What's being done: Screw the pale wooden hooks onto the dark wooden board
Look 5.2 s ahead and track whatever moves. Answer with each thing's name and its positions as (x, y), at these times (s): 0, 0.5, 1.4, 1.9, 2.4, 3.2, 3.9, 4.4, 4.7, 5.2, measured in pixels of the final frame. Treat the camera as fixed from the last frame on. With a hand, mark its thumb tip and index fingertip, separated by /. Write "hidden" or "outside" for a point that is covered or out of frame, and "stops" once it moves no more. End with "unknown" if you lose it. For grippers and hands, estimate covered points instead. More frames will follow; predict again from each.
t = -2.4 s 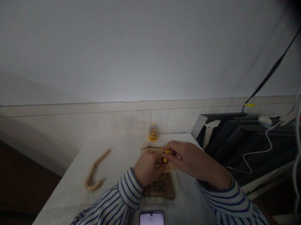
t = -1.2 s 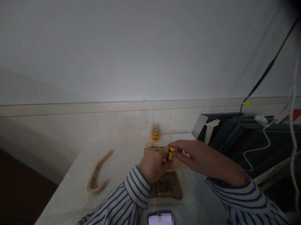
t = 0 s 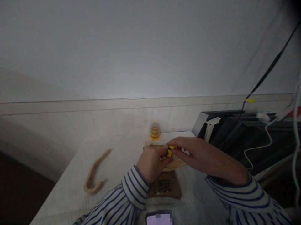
right hand: (174, 151)/(167, 150) (173, 150)/(168, 150) (171, 151)/(171, 153) (172, 151)/(172, 153) (172, 153)/(166, 144) (172, 151)/(170, 152) (171, 151)/(172, 153) (171, 151)/(172, 153) (172, 152)/(167, 144) (172, 151)/(169, 152)

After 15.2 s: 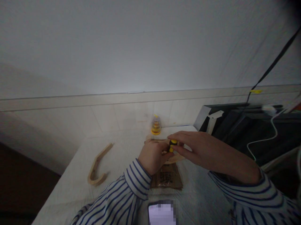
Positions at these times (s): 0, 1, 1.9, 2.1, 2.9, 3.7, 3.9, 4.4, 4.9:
right hand: (175, 146)/(170, 145) (173, 145)/(174, 147) (174, 144)/(169, 146) (173, 145)/(171, 147) (172, 146)/(174, 148) (173, 147)/(167, 142) (172, 146)/(168, 147) (172, 146)/(172, 149) (171, 146)/(175, 149)

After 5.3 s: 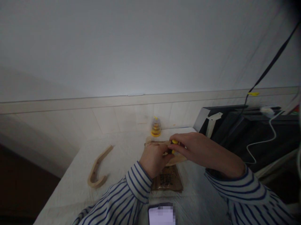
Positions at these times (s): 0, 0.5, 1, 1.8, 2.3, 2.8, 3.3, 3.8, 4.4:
right hand: (171, 146)/(176, 150) (174, 146)/(169, 148) (173, 146)/(173, 149) (173, 145)/(175, 150) (173, 148)/(167, 145) (172, 147)/(171, 150) (172, 147)/(173, 150) stops

